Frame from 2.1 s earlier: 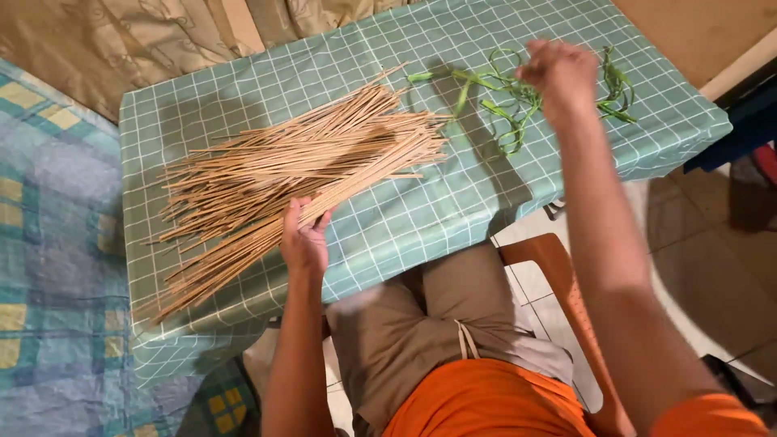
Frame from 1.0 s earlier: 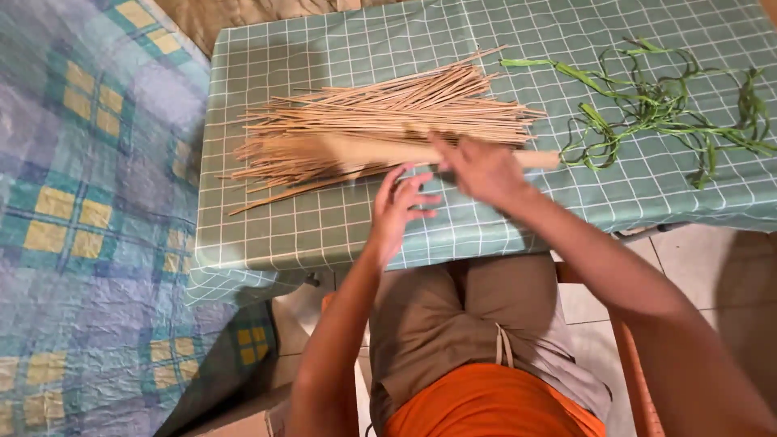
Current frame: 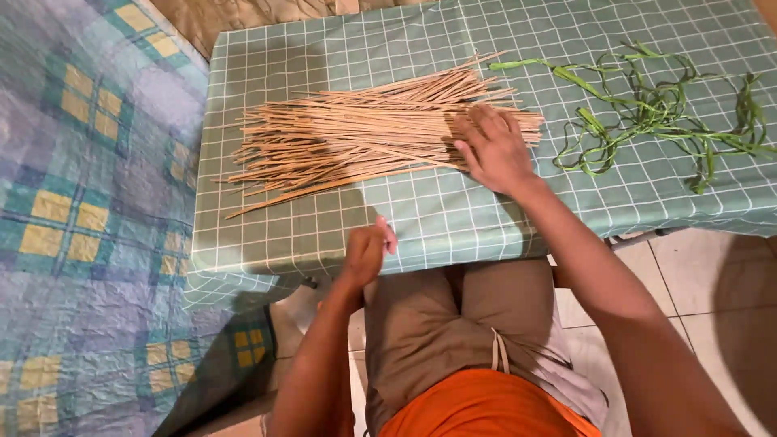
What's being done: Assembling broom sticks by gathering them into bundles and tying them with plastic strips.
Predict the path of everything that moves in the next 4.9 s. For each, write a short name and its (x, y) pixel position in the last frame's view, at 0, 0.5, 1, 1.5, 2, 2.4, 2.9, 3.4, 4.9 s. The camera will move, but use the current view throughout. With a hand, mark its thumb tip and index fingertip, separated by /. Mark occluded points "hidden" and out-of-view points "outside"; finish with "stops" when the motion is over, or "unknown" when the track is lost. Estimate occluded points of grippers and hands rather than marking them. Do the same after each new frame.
thick bundle of tan broom sticks: (395, 127) (389, 130) (388, 138) (384, 140) (384, 134) (388, 133) (388, 133) (388, 133) hidden
thin bundle of tan broom sticks: hidden hidden hidden hidden hidden hidden (400, 112) (394, 161) (382, 165)
left hand: (386, 223)/(396, 250) (332, 212)/(365, 246) (333, 212)/(366, 248) (330, 202)/(365, 238) (407, 141)/(412, 160) (402, 137)/(408, 160) (410, 144)/(409, 167) (394, 139)/(413, 156) (377, 140)/(396, 158)
right hand: (455, 143)/(455, 122) (413, 135)/(412, 111) (420, 147)/(411, 125) (417, 146)/(409, 121) (417, 150)/(411, 125) (434, 140)/(431, 121) (474, 129)/(469, 119) (456, 147)/(465, 130) (474, 177)/(473, 172)

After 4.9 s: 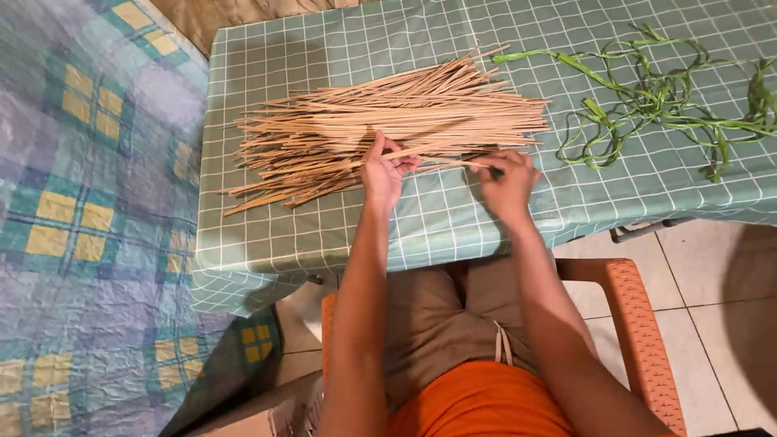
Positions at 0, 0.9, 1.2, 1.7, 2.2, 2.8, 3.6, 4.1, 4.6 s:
left hand: (376, 132)/(396, 151) (384, 130)/(406, 127) (373, 137)/(394, 146) (370, 132)/(404, 150) (374, 136)/(404, 149) (374, 134)/(408, 142) (377, 137)/(409, 155) (375, 134)/(401, 134) (378, 137)/(405, 151)
right hand: (476, 169)/(474, 164) (545, 146)/(591, 141) (500, 153)/(511, 133) (506, 159)/(504, 142) (534, 137)/(529, 135) (578, 140)/(575, 138) (632, 120)/(642, 114) (563, 138)/(601, 136) (537, 143)/(560, 142)

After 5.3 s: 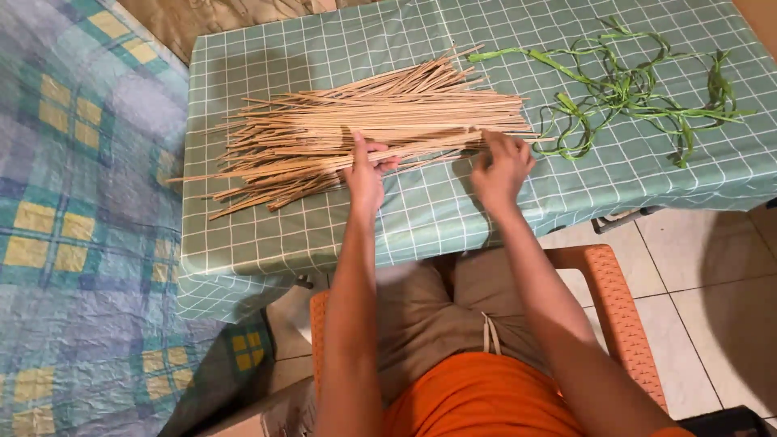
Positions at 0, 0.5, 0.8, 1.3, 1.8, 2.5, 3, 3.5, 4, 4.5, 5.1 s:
thin bundle of tan broom sticks: (363, 159) (361, 160) (362, 157) (364, 155) (365, 158) (364, 157) (369, 158) (376, 196) (370, 214) stops
left hand: (354, 136)/(384, 147) (351, 138)/(381, 154) (353, 133)/(379, 129) (361, 135)/(384, 129) (368, 134)/(382, 145) (361, 135)/(382, 150) (369, 140)/(387, 133) (373, 174)/(407, 183) (371, 193)/(401, 203) (373, 188)/(398, 187) (371, 188)/(389, 200)
right hand: (483, 157)/(482, 136) (486, 159)/(483, 149) (511, 126)/(531, 127) (486, 144)/(483, 141) (494, 152)/(488, 129) (492, 143)/(490, 139) (521, 136)/(510, 136) (514, 168)/(508, 160) (493, 148)/(488, 137) (526, 143)/(522, 142) (506, 181)/(492, 173)

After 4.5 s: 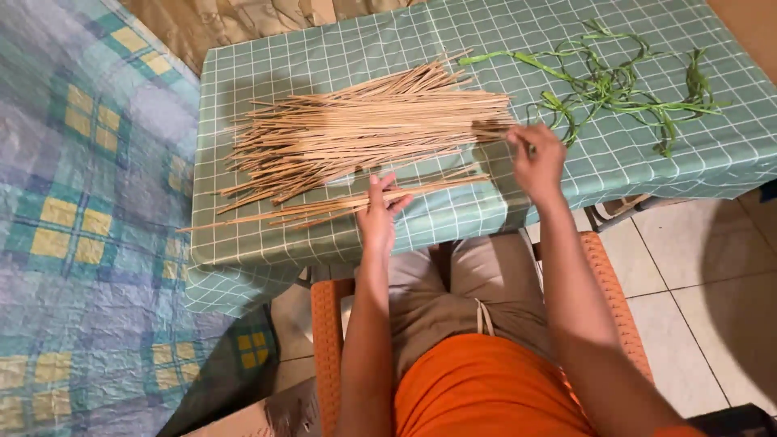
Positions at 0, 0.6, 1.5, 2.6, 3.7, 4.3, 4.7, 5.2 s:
left hand: (368, 179)/(391, 179) (367, 182)/(384, 193) (368, 175)/(389, 183) (383, 164)/(380, 150) (369, 171)/(391, 178) stops
right hand: (511, 137)/(507, 136) (493, 172)/(479, 164) (500, 124)/(498, 124) (503, 131)/(487, 125) (493, 153)/(503, 142) (491, 142)/(481, 133) (458, 157)/(457, 148) (463, 156)/(460, 154)

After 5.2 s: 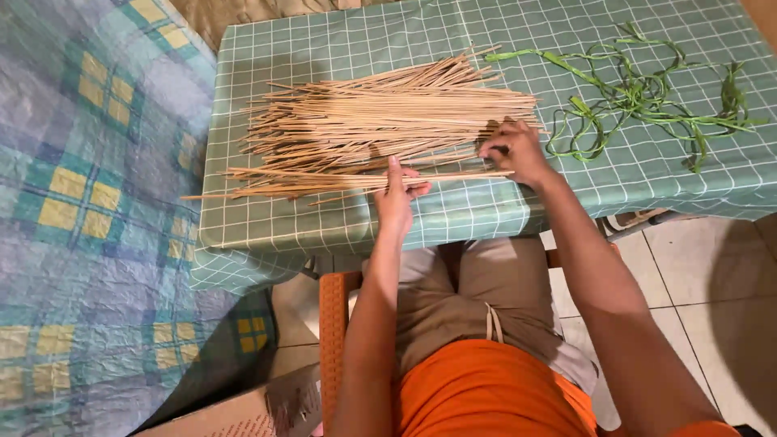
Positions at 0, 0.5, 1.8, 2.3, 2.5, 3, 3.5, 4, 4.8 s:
left hand: (390, 160)/(412, 174) (389, 157)/(408, 152) (388, 162)/(411, 176) (390, 163)/(411, 179) (393, 164)/(411, 172) (396, 161)/(415, 164) (397, 162)/(418, 167) (396, 167)/(415, 168) (393, 164)/(412, 172)
right hand: (483, 154)/(480, 152) (533, 127)/(527, 130) (508, 160)/(499, 150) (497, 150)/(494, 146) (521, 135)/(515, 133) (565, 136)/(561, 134) (594, 127)/(592, 129) (508, 174)/(500, 168) (511, 139)/(509, 134)

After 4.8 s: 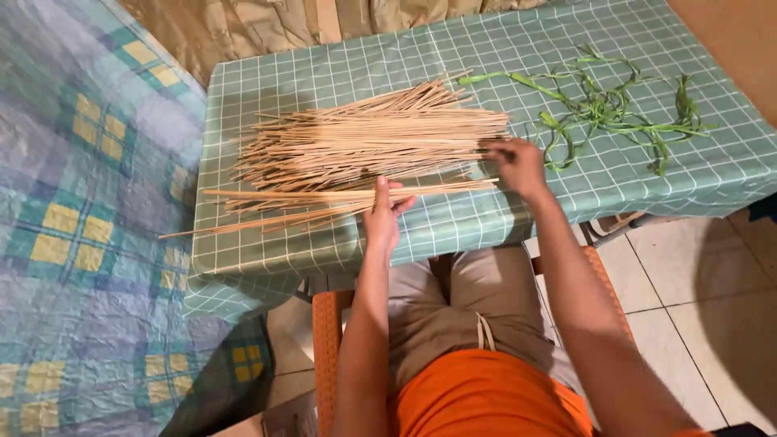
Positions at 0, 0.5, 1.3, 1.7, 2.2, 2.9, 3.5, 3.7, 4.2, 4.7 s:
left hand: (380, 183)/(398, 189) (383, 179)/(399, 180) (388, 182)/(397, 179) (379, 178)/(391, 170) (380, 180)/(387, 169) (382, 183)/(399, 189) (384, 181)/(386, 189) stops
right hand: (490, 154)/(487, 149) (495, 149)/(492, 147) (500, 181)/(496, 180) (495, 183)/(488, 180) (511, 173)/(506, 171) (497, 189)/(491, 184) (491, 176)/(502, 174) (500, 174)/(504, 168) (526, 173)/(529, 162) (460, 160)/(456, 153)

